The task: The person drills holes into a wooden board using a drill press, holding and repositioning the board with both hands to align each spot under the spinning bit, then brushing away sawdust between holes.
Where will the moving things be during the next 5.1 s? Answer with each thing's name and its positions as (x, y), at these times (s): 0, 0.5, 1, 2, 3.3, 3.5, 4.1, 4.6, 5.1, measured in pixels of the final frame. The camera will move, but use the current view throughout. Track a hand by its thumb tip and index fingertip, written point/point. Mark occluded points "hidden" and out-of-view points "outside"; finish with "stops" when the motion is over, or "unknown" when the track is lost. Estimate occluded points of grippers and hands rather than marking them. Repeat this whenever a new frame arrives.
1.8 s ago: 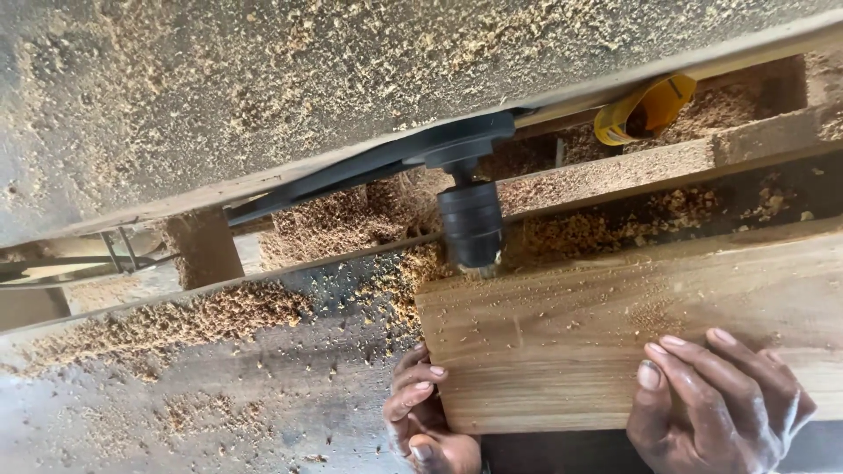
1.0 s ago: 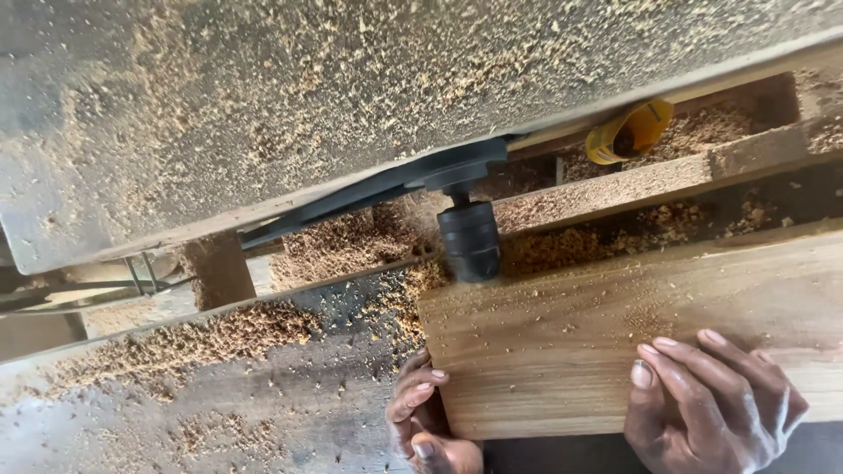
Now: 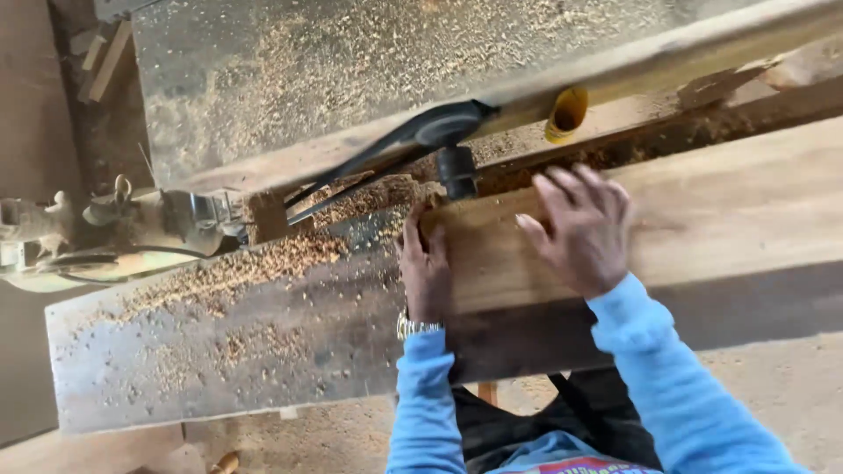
long light-brown wooden board: (639, 224) (623, 248) (629, 263) (626, 245) (543, 299) (540, 297) (534, 295) (532, 293) (531, 286)
left hand: (439, 228)/(423, 203) (443, 257)/(419, 233) (445, 272)/(422, 250) (437, 267)/(419, 246) (448, 326)/(427, 316) (446, 324)/(426, 315) (445, 322)/(425, 313) (442, 319)/(422, 310) (440, 311)/(421, 298)
right hand: (526, 221)/(542, 181) (517, 251)/(532, 211) (521, 269)/(532, 228) (521, 257)/(534, 219) (536, 321)/(554, 283) (533, 317)/(552, 281) (532, 316)/(545, 277) (531, 314)/(545, 276) (530, 308)/(542, 268)

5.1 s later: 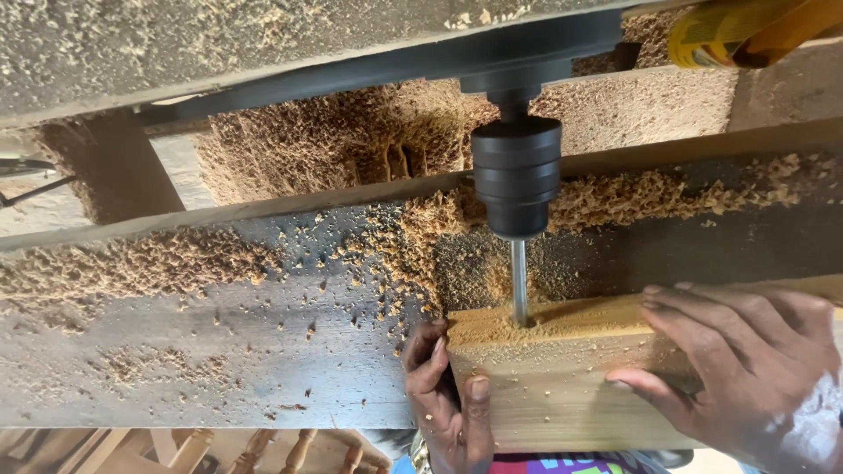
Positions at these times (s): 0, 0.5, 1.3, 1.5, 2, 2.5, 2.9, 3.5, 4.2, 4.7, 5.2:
long light-brown wooden board: (645, 371) (642, 362) (669, 364) (675, 366) (698, 351) (712, 351) (772, 361) outside (774, 412) (768, 387) (814, 446)
left hand: (477, 377)/(444, 346) (475, 364)/(442, 331) (472, 343)/(438, 303) (473, 343)/(440, 299) (473, 334)/(437, 286) (476, 318)/(438, 270) (485, 304)/(444, 245) (496, 298)/(448, 229) (498, 359)/(451, 309) outside/(731, 421) outside/(478, 427)
right hand: (621, 377)/(659, 316) (621, 363)/(660, 299) (615, 349)/(664, 281) (627, 343)/(678, 280) (715, 395)/(728, 375) (742, 383)/(731, 382) (757, 364)/(755, 365) (681, 302)/(775, 240) (640, 466)/(683, 349) (783, 380)/(798, 344) outside/(821, 410)

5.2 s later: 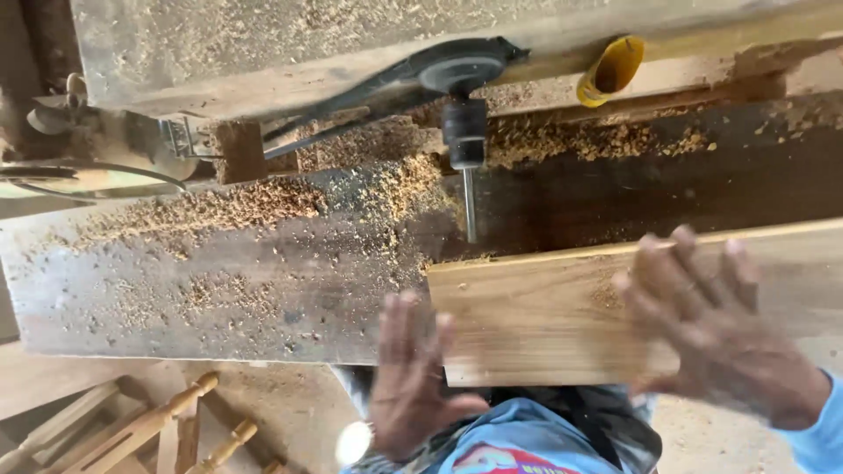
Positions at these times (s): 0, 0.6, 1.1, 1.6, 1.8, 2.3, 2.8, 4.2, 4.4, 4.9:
long light-brown wooden board: (639, 313) (615, 318) (585, 309) (586, 315) (591, 319) (589, 314) (594, 313) (612, 293) stops
left hand: (475, 392)/(420, 309) (472, 418)/(465, 301) (466, 386)/(456, 330) (462, 386)/(458, 335) (462, 389)/(458, 333) (461, 391)/(457, 328) (462, 387)/(459, 343) (426, 322)/(432, 310) stops
right hand: (633, 403)/(629, 277) (638, 414)/(585, 312) (615, 387)/(573, 315) (617, 371)/(578, 325) (624, 369)/(583, 331) (619, 372)/(581, 324) (621, 376)/(582, 318) (609, 372)/(612, 313) (603, 372)/(610, 315) (600, 371)/(609, 314)

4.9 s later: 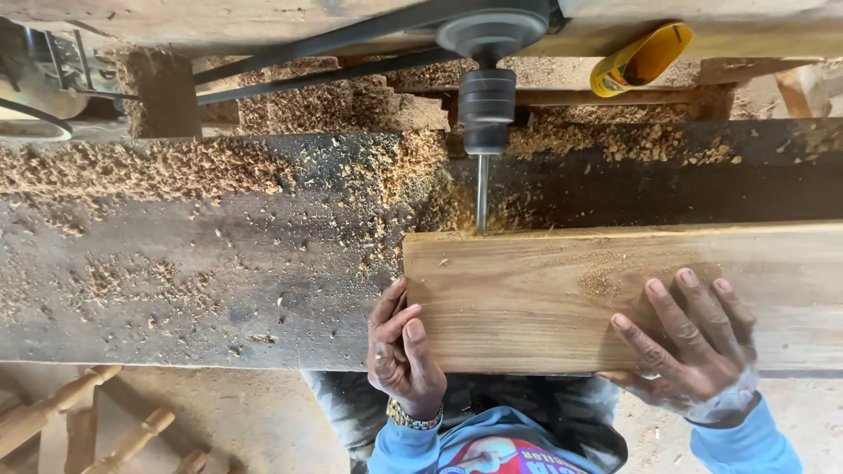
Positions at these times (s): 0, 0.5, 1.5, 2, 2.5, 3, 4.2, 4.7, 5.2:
long light-brown wooden board: (624, 300) (626, 298) (630, 295) (632, 294) (634, 293) (635, 292) (634, 287) (645, 288) (725, 303)
left hand: (409, 322)/(417, 308) (409, 319)/(417, 304) (410, 318)/(417, 303) (410, 315)/(418, 301) (410, 313)/(418, 299) (410, 311)/(418, 295) (409, 303)/(414, 290) (410, 296)/(417, 282) (430, 261)/(428, 240)
right hand: (600, 376)/(615, 316) (601, 375)/(613, 315) (607, 374)/(619, 313) (609, 372)/(622, 311) (612, 369)/(626, 310) (618, 368)/(632, 312) (613, 365)/(634, 307) (618, 363)/(643, 304) (625, 363)/(664, 299)

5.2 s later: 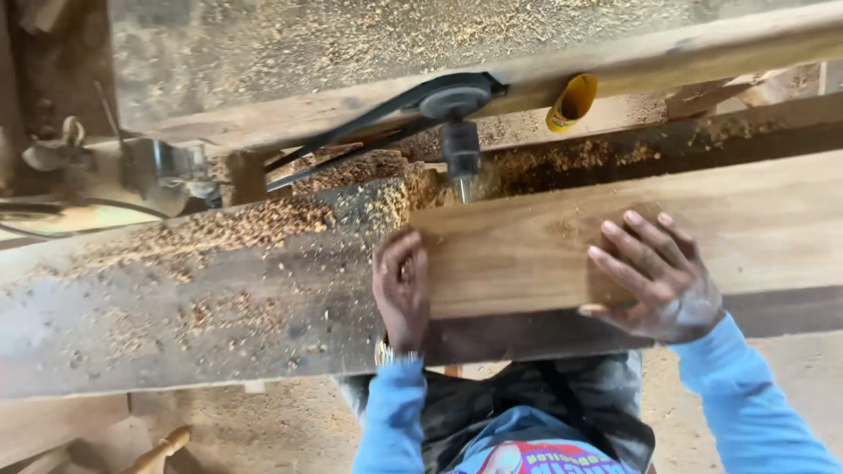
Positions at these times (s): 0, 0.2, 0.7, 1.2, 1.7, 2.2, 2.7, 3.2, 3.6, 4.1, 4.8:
long light-brown wooden board: (630, 242) (650, 252) (672, 248) (638, 250) (628, 252) (616, 252) (605, 250) (590, 243) (584, 241) (575, 237) (574, 241)
left hand: (423, 252)/(419, 236) (425, 225)/(420, 207) (430, 230)/(431, 223) (431, 243)/(431, 233) (413, 289)/(415, 273) (395, 299)/(416, 279) stops
right hand: (583, 310)/(592, 250) (580, 317)/(594, 257) (562, 277)/(577, 261) (559, 265)/(574, 267) (570, 259)/(579, 268) (571, 255)/(578, 266) stops

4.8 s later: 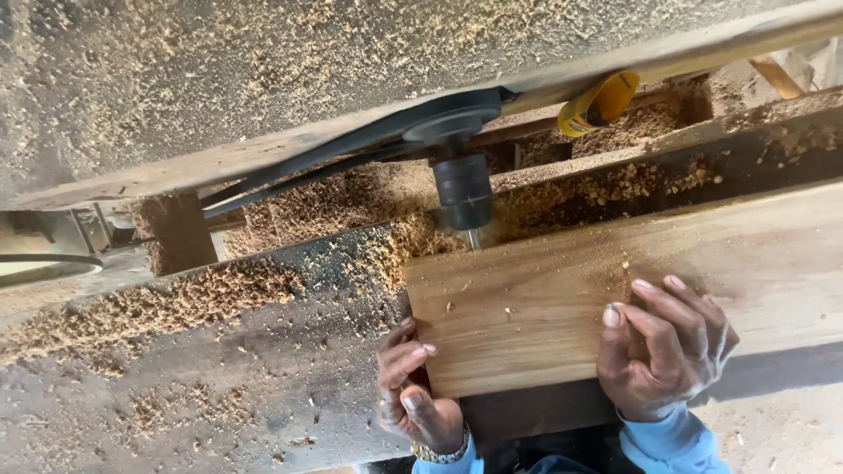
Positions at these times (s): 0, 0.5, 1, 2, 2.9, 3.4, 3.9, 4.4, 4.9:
long light-brown wooden board: (628, 298) (699, 297) (780, 305) (752, 321) (690, 309) (676, 303) (642, 297) (614, 296) (609, 291)
left hand: (411, 393)/(426, 354) (433, 322)/(429, 295) (434, 263)/(437, 247) (424, 372)/(414, 344) (400, 381)/(423, 346) (391, 381)/(420, 347) (393, 388)/(422, 357) (393, 394)/(416, 358) (390, 391)/(413, 355)
right hand: (614, 303)/(620, 314) (619, 293)/(627, 305) (636, 319)/(652, 318) (635, 329)/(642, 332) (627, 308)/(629, 313) (626, 305)/(626, 309) (620, 307)/(621, 309) (611, 307)/(616, 312) (610, 306)/(615, 310)

